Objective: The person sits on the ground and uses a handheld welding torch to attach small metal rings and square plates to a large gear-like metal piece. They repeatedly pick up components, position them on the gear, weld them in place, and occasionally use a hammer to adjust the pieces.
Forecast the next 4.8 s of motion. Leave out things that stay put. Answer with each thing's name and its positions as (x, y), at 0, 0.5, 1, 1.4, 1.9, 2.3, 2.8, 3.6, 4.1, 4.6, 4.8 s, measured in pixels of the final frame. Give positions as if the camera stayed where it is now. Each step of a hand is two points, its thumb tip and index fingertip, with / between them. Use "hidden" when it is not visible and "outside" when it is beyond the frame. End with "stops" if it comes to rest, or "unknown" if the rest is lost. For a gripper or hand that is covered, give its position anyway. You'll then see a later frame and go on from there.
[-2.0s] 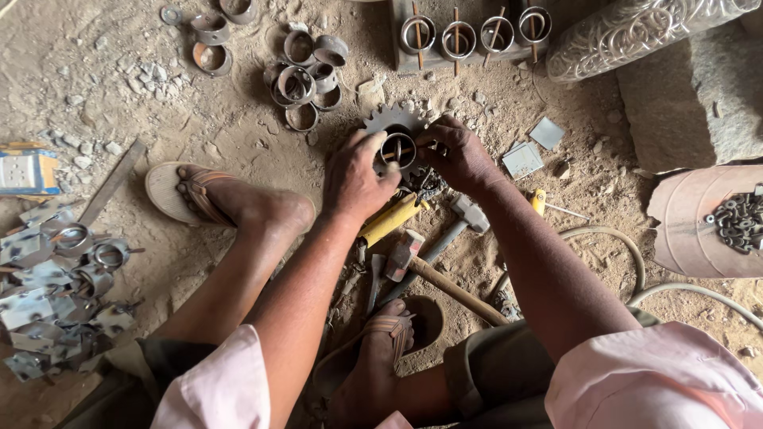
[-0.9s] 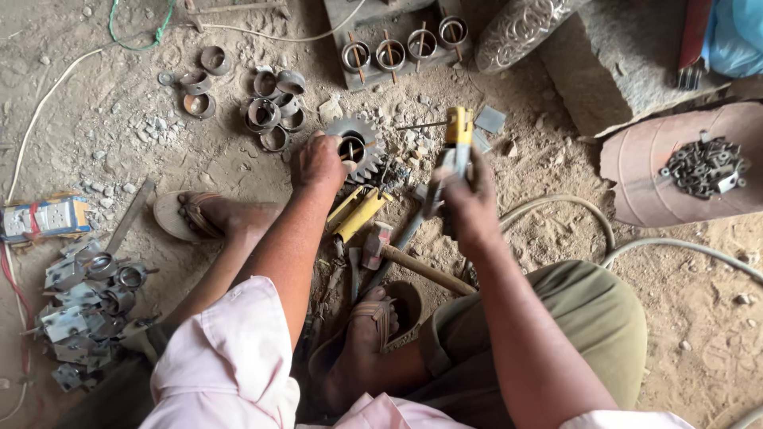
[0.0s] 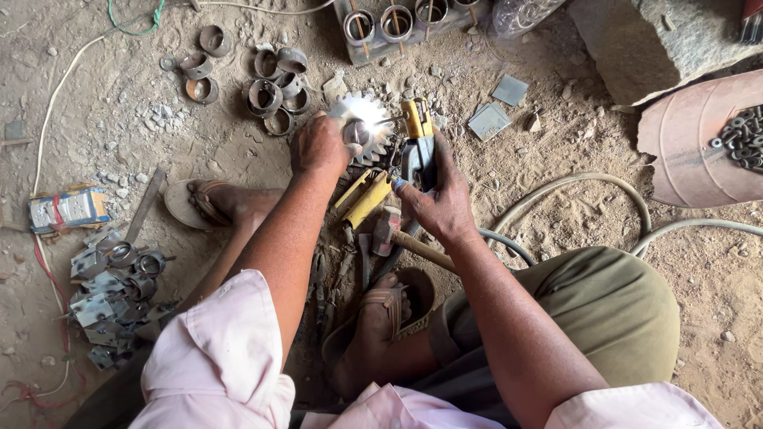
yellow welding electrode holder: (421, 142) (422, 142) (422, 141) (423, 141) (423, 140) (423, 140) (423, 138) (420, 141) (440, 129) (433, 136) (427, 139)
left hand: (352, 153)/(346, 125) (353, 138)/(349, 119) (353, 152)/(336, 133) (347, 137)/(338, 126) (363, 152)/(350, 123) (357, 153)/(338, 133) (353, 152)/(338, 130) (358, 149)/(343, 126) (349, 138)/(345, 120) (354, 150)/(339, 127) (353, 151)/(336, 130)
right hand: (402, 188)/(437, 129) (403, 185)/(438, 131) (400, 186)/(436, 131) (402, 189)/(435, 130) (399, 184)/(432, 132) (398, 184)/(433, 132) (397, 181)/(437, 130) (399, 185)/(432, 133) (409, 175)/(460, 134) (405, 176)/(446, 134) (401, 179)/(434, 135)

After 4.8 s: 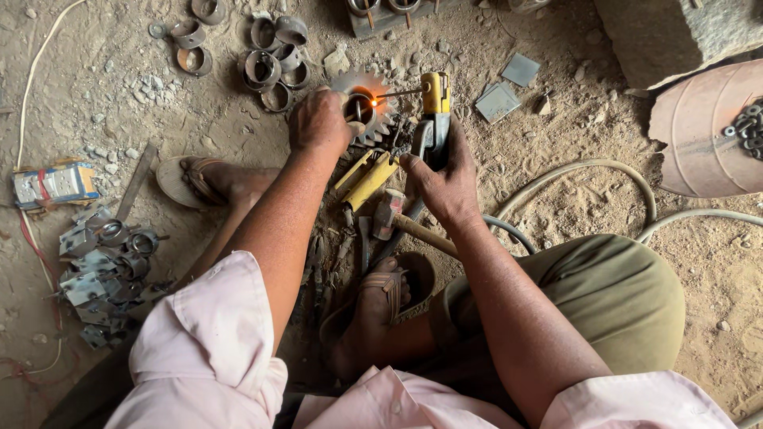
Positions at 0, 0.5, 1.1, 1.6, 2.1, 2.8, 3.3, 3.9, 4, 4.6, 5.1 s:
yellow welding electrode holder: (436, 117) (435, 118) (453, 110) (440, 118) (438, 120) (456, 114) (442, 113) (321, 194) stops
left hand: (356, 130)/(338, 108) (362, 130)/(351, 99) (358, 130)/(341, 103) (359, 129)/(340, 106) (365, 131)/(343, 106) (363, 133)/(346, 106) (360, 138)/(340, 105) (292, 316)/(278, 281) (298, 320)/(287, 287) (311, 312)/(302, 281) (312, 309)/(305, 281)
right hand: (407, 160)/(442, 113) (409, 157)/(433, 120) (420, 147)/(450, 113) (411, 156)/(434, 122) (412, 160)/(434, 123) (425, 150)/(458, 116) (409, 157)/(457, 112) (351, 211)/(328, 165) (352, 210)/(329, 165) (358, 210)/(334, 165) (362, 212)/(334, 163)

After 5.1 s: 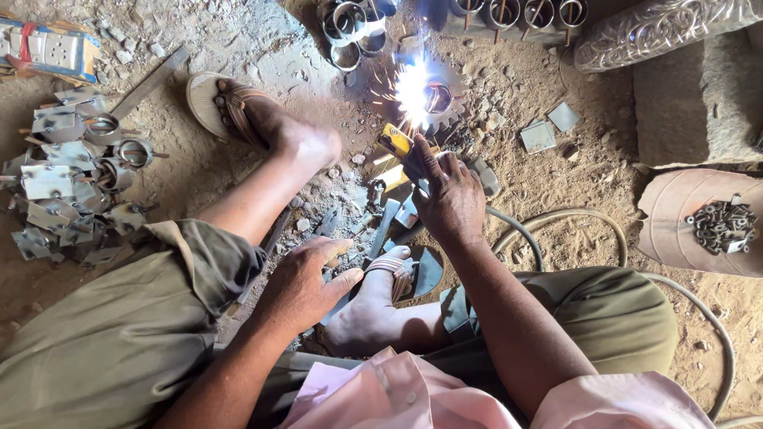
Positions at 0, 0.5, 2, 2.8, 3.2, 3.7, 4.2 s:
yellow welding electrode holder: (410, 158) (407, 158) (533, 194) stops
square metal plate: (538, 136) (538, 136) (554, 123) (424, 88) stops
left hand: (357, 275)/(346, 244) (357, 275)/(349, 244) (397, 181)/(388, 149) (414, 115)/(409, 71) (415, 118)/(412, 75) (415, 119)/(409, 65) (413, 118)/(406, 59)
right hand: (417, 193)/(419, 136) (418, 190)/(419, 136) (532, 128)/(561, 123) (444, 111)/(457, 99) (439, 118)/(441, 111) (436, 118)/(442, 111) (441, 117)/(448, 106)

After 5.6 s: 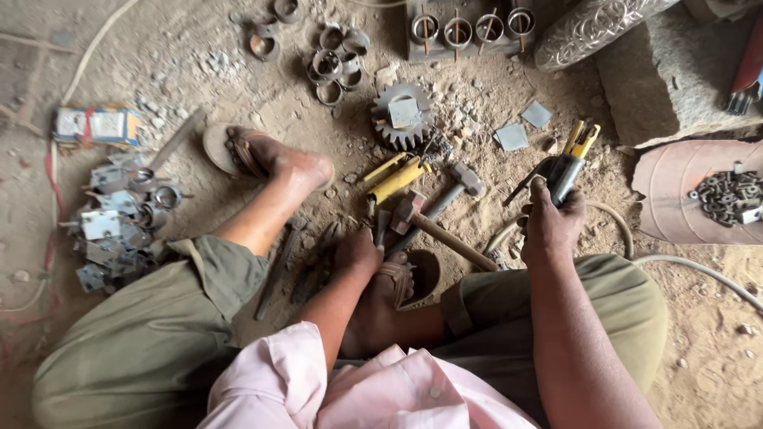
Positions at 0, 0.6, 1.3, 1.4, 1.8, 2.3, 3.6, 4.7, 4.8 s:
yellow welding electrode holder: (565, 168) (557, 132) (463, 117) (462, 115) (454, 116) (455, 118) (423, 102) (398, 156) (389, 162)
flat steel chisel: (380, 234) (358, 161) (395, 123) (395, 121) (398, 122) hidden hidden (337, 203) (329, 228)
left hand: (382, 247)/(369, 242) (355, 172)/(353, 183) (388, 130)/(386, 117) (383, 139)/(383, 122) (383, 138)/(385, 129) (387, 132)/(389, 129) (396, 154)/(398, 156) (341, 225)/(340, 214) (332, 251)/(330, 237)
right hand: (536, 181)/(550, 188) (551, 152)/(541, 143) (433, 158)/(481, 115) (433, 158)/(482, 113) (429, 162)/(473, 114) (430, 164)/(471, 118) (406, 153)/(443, 101) (412, 184)/(406, 140) (407, 188)/(396, 147)

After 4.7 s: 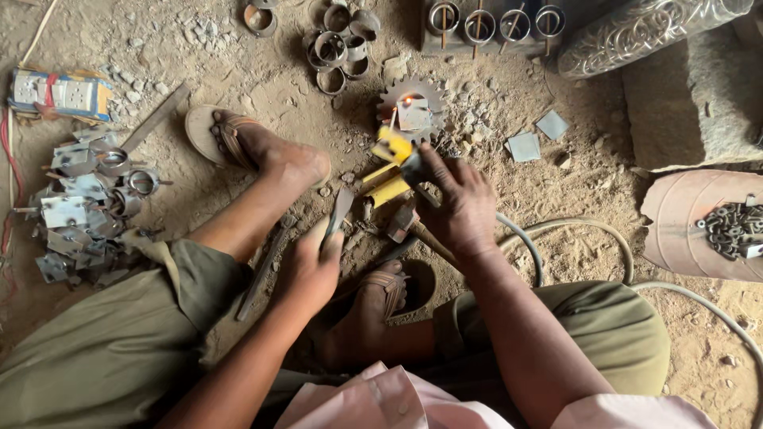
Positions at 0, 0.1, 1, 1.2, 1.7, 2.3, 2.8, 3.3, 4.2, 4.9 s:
yellow welding electrode holder: (411, 163) (400, 171) (400, 169) (401, 168) (409, 176) (415, 174) (416, 172) (549, 178) (545, 206) (581, 212)
flat steel chisel: (337, 218) (326, 248) (322, 269) (323, 268) (323, 269) (324, 268) (326, 266) (325, 256) (329, 266) (329, 266)
metal pliers: hidden hidden (314, 250) (314, 250) (314, 250) (314, 250) (314, 250) (314, 250) (310, 259) (381, 221)
left hand: (339, 236)/(337, 220) (326, 266)/(324, 246) (324, 284)/(321, 267) (324, 282)/(321, 265) (325, 282)/(323, 265) (326, 280)/(318, 266) (325, 280)/(322, 268) (318, 273)/(318, 252) (305, 269)/(299, 259) (365, 225)/(378, 204)
right hand: (422, 193)/(423, 145) (417, 198)/(411, 153) (417, 199)/(413, 148) (417, 202)/(415, 148) (421, 207)/(424, 159) (423, 211)/(429, 156) (427, 210)/(434, 161) (526, 190)/(552, 194) (538, 201)/(551, 192) (544, 201)/(553, 193)

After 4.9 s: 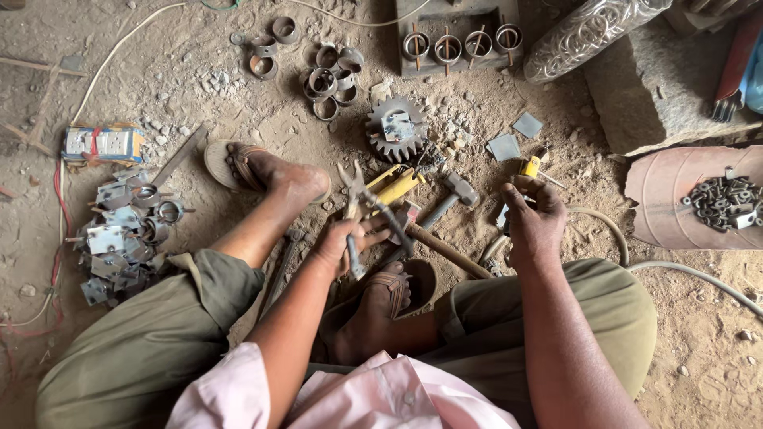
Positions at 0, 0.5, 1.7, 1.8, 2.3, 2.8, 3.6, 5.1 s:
metal ring with cross pin: hidden hidden (228, 125) (184, 191) (70, 361) hidden hidden hidden
yellow welding electrode holder: (525, 185) (525, 176) (489, 196) (489, 196) (489, 196) (489, 196) (489, 196) hidden
square metal plate: (398, 126) (398, 126) (226, 119) (181, 184) (56, 364) hidden hidden hidden
metal pliers: (361, 209) (378, 186) (168, 212) outside outside (95, 373) (178, 245) hidden
metal ring with cross pin: (478, 44) (478, 44) (478, 44) (478, 44) (478, 44) (478, 44) (478, 44) (486, 67)
left hand: (360, 230)/(372, 213) (382, 207)/(361, 184) (226, 214)/(234, 213) (83, 286)/(93, 290) (112, 397)/(127, 398) (159, 333)/(171, 328) (232, 253)/(236, 254) (357, 271)/(347, 260)
right hand: (507, 189)/(516, 182) (497, 182)/(504, 178) (493, 180)/(496, 178) (494, 183)/(497, 182) (478, 189)/(486, 187) unknown

